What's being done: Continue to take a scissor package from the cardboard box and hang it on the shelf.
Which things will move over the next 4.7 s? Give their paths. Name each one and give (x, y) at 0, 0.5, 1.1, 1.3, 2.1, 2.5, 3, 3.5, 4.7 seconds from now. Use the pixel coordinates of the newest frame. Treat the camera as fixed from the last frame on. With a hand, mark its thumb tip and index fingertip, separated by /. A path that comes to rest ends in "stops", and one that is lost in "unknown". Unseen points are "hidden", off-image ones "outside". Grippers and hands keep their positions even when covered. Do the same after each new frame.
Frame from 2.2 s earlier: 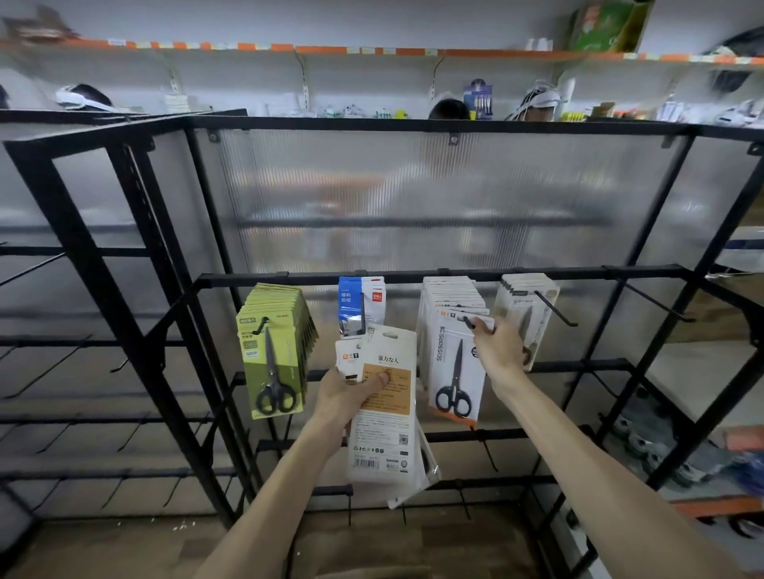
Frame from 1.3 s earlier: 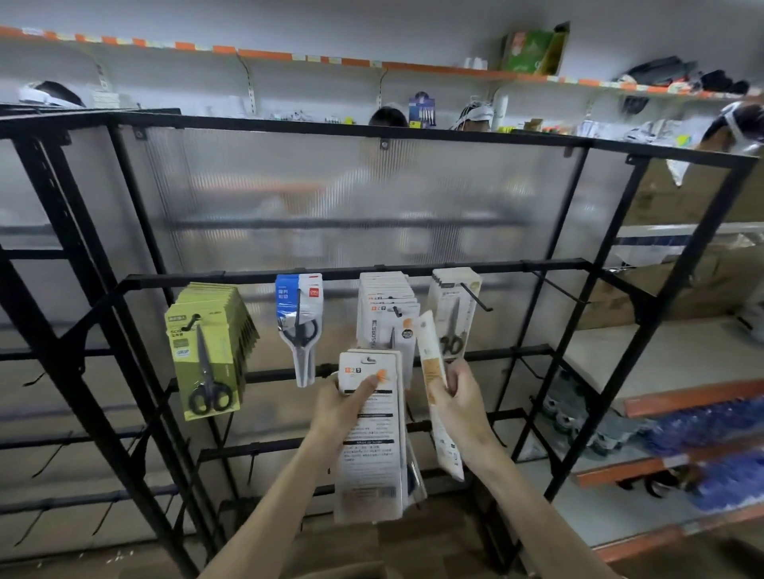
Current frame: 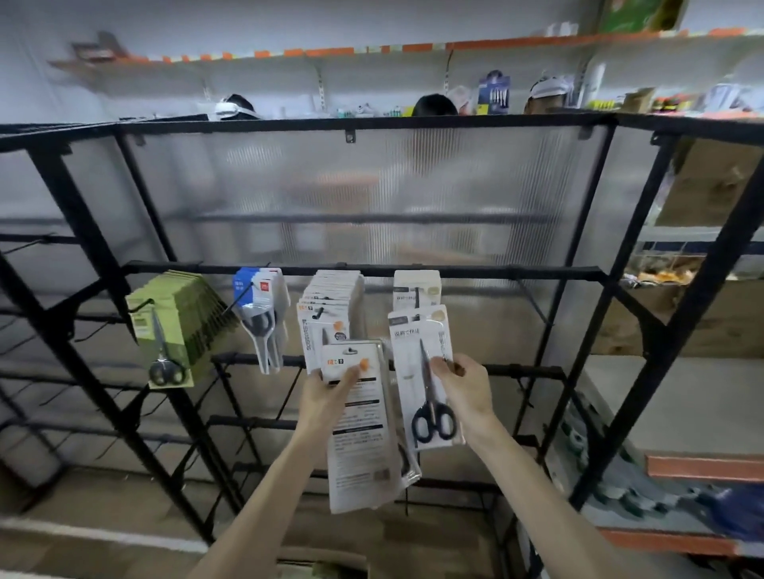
white scissor package: (425, 377) (425, 365) (413, 324) stops
orange and white scissor package: (361, 426) (372, 408) (379, 414) (408, 426) (457, 445) (411, 446) (319, 390) (322, 364) (322, 335)
white scissor package: hidden hidden hidden hidden (423, 436) (359, 441) (247, 409) (228, 400) (224, 411)
left hand: (362, 368)/(361, 369) (376, 350)/(369, 354) (376, 356)/(369, 355) (404, 364)/(398, 366) (424, 381)/(405, 375) (370, 387)/(356, 389) (243, 360)/(235, 365) (231, 358)/(229, 361) (236, 363)/(227, 371)
right hand: (436, 361)/(436, 374) (435, 348)/(440, 360) (429, 333)/(447, 337) (410, 393)/(427, 383) (434, 390)/(441, 400) (391, 403)/(409, 391) (317, 341)/(326, 348) (329, 332)/(326, 347) (224, 359)/(246, 374)

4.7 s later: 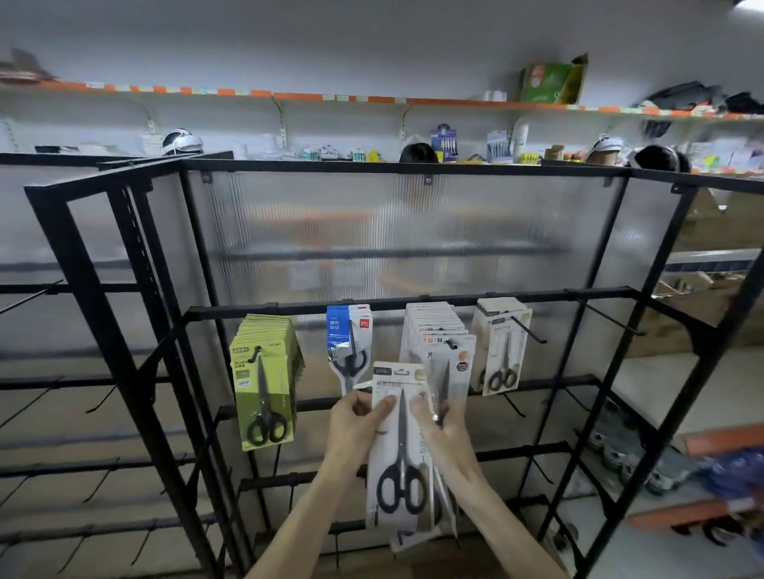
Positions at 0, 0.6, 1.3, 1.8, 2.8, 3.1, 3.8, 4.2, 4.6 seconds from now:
white scissor package: (437, 448) (440, 433) (561, 386) (585, 380) (600, 374) (559, 353) (610, 332) (610, 332) hidden
white scissor package: (400, 446) (377, 452) (470, 443) (521, 414) (542, 413) (534, 418) (643, 411) (616, 400) (590, 393)
white scissor package: hidden hidden (498, 514) (547, 472) (567, 466) (556, 464) (560, 424) (551, 439) (542, 438)
left hand: (393, 401)/(382, 411) (369, 405)/(357, 418) (457, 403)/(446, 414) (489, 381)/(483, 396) (503, 380)/(497, 393) (493, 385)/(489, 395) (537, 389)/(534, 383) (520, 400)/(519, 397) (513, 398)/(507, 395)
right hand: (409, 396)/(426, 409) (453, 410)/(470, 386) (565, 373)/(571, 367) (556, 377)/(552, 372) (555, 361)/(552, 358) (530, 349)/(529, 352) (613, 384)/(617, 385) (588, 364)/(587, 363) (565, 357)/(566, 356)

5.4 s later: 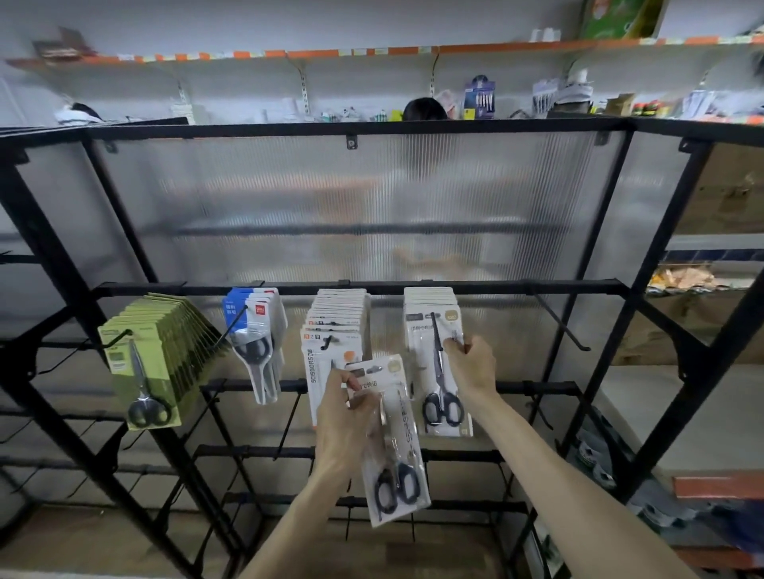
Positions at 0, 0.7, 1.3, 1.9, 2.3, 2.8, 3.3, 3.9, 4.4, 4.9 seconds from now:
white scissor package: (438, 372) (442, 339) (442, 339) hidden hidden hidden hidden hidden hidden hidden
white scissor package: (389, 439) (455, 431) (440, 406) (444, 413) (436, 371) (434, 359) (434, 359) (434, 359) (434, 359) hidden
left hand: (370, 397)/(360, 390) (412, 381)/(402, 385) (397, 424)/(391, 398) (396, 406)/(397, 389) (387, 404)/(392, 389) (400, 417)/(410, 381) (313, 446)/(334, 416) (214, 474)/(243, 435) (236, 561)/(253, 494) outside/(283, 576)
right hand: (448, 342)/(450, 353) (465, 393)/(465, 392) (454, 367)/(447, 362) (454, 361)/(452, 368) (446, 336)/(448, 348) (449, 385)/(457, 369) (382, 449)/(394, 423) (278, 461)/(293, 442) (252, 550)/(277, 497) outside/(295, 574)

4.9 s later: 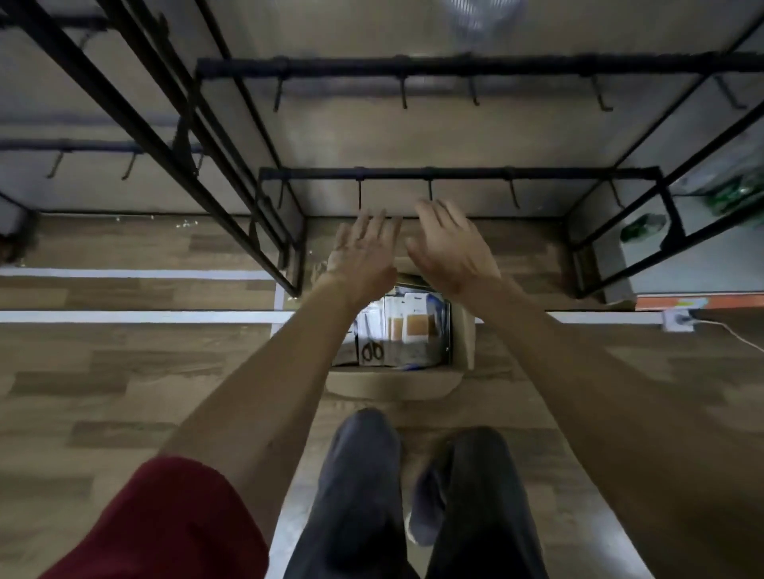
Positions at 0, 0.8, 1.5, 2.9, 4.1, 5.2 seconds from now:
white scissor package: (417, 327) (417, 327) (412, 326) (408, 326) (391, 316) hidden
stack of white scissor packages: (375, 334) (375, 334) (383, 328) (391, 337) (384, 333) hidden
left hand: (386, 263)/(393, 211) (376, 327)/(374, 302) (395, 325)/(363, 306) (406, 314)/(385, 314) (388, 290)/(381, 287) unknown
right hand: (414, 232)/(417, 202) (407, 323)/(406, 307) (403, 317)/(411, 312) (398, 315)/(411, 312) (386, 296)/(391, 296) outside

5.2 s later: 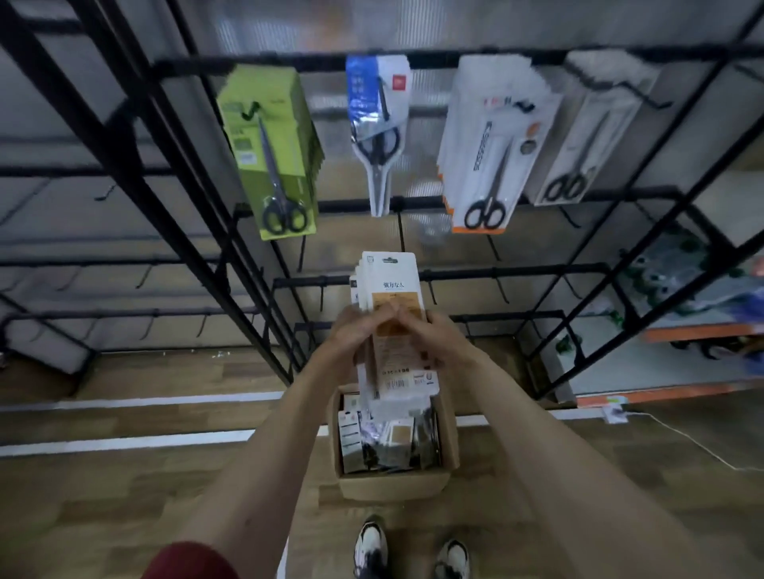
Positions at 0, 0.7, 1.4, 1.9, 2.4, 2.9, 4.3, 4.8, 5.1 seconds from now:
white scissor package: (398, 325) (470, 264) (408, 282) (448, 296) (562, 269) (688, 208) (671, 119) (749, 63) (749, 63)
white scissor package: hidden (395, 275) (382, 304) (374, 288) (476, 261) (582, 213) (603, 176) (643, 189) (672, 181)
stack of white scissor packages: (372, 346) (373, 284) (352, 280) (340, 240) (447, 255) (553, 213) (575, 197) (590, 214) (591, 208)
left hand: (411, 307)/(399, 307) (424, 249)/(418, 255) (392, 240)/(384, 235) (387, 232)/(379, 241) (515, 208)/(491, 195) (621, 159)/(577, 152) (616, 135)/(587, 132) (669, 129)/(554, 171) (625, 163)/(597, 174)
right hand: (392, 309)/(389, 319) (465, 245)/(464, 240) (370, 255)/(403, 259) (451, 237)/(441, 246) (578, 212)/(570, 232) (689, 163)/(692, 179) (655, 121)/(652, 138) (660, 177)/(653, 168) (686, 170)/(671, 160)

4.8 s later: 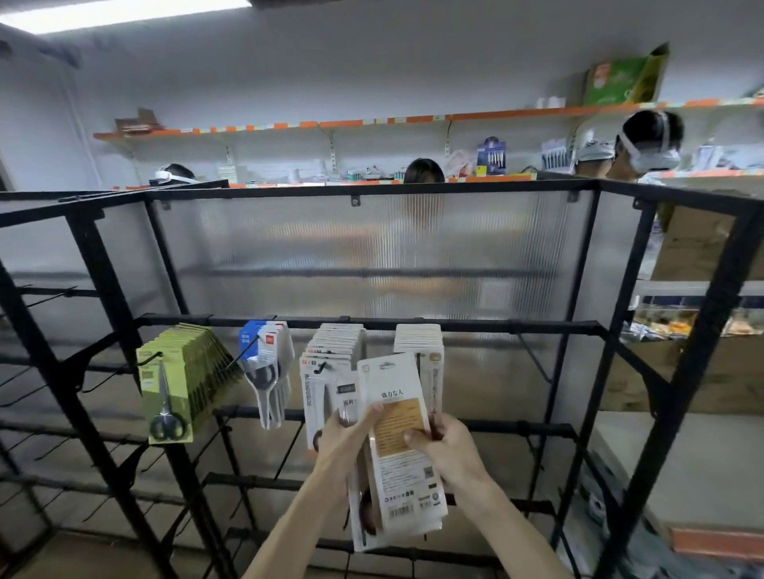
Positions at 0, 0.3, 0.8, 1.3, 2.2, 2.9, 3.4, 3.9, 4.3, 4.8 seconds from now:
white scissor package: (402, 442) (405, 440) (416, 448) (419, 464) (422, 456) (418, 428) (423, 439) (418, 404) (421, 378) (421, 378)
white scissor package: hidden hidden (413, 552) (375, 419) (379, 467) (356, 456) (362, 453) (370, 455) (416, 466) (467, 479)
stack of white scissor packages: (359, 460) (352, 455) (366, 469) (385, 509) (352, 493) (330, 488) (335, 485) (340, 491) (384, 508) (402, 491)
left hand: (385, 401)/(362, 413) (373, 420)/(370, 424) (384, 420)/(374, 420) (410, 446)/(397, 425) (378, 432)/(361, 416) (350, 422)/(336, 406) (356, 417)/(343, 400) (364, 419)/(352, 404) (414, 427)/(398, 421) (410, 434)/(395, 432)
right hand: (403, 435)/(409, 424) (407, 433)/(413, 421) (428, 435)/(424, 441) (421, 437)/(428, 439) (432, 417)/(450, 410) (430, 413)/(431, 418) (436, 412)/(436, 425) (431, 389)/(434, 407) (409, 441)/(420, 428) (469, 441)/(468, 438)

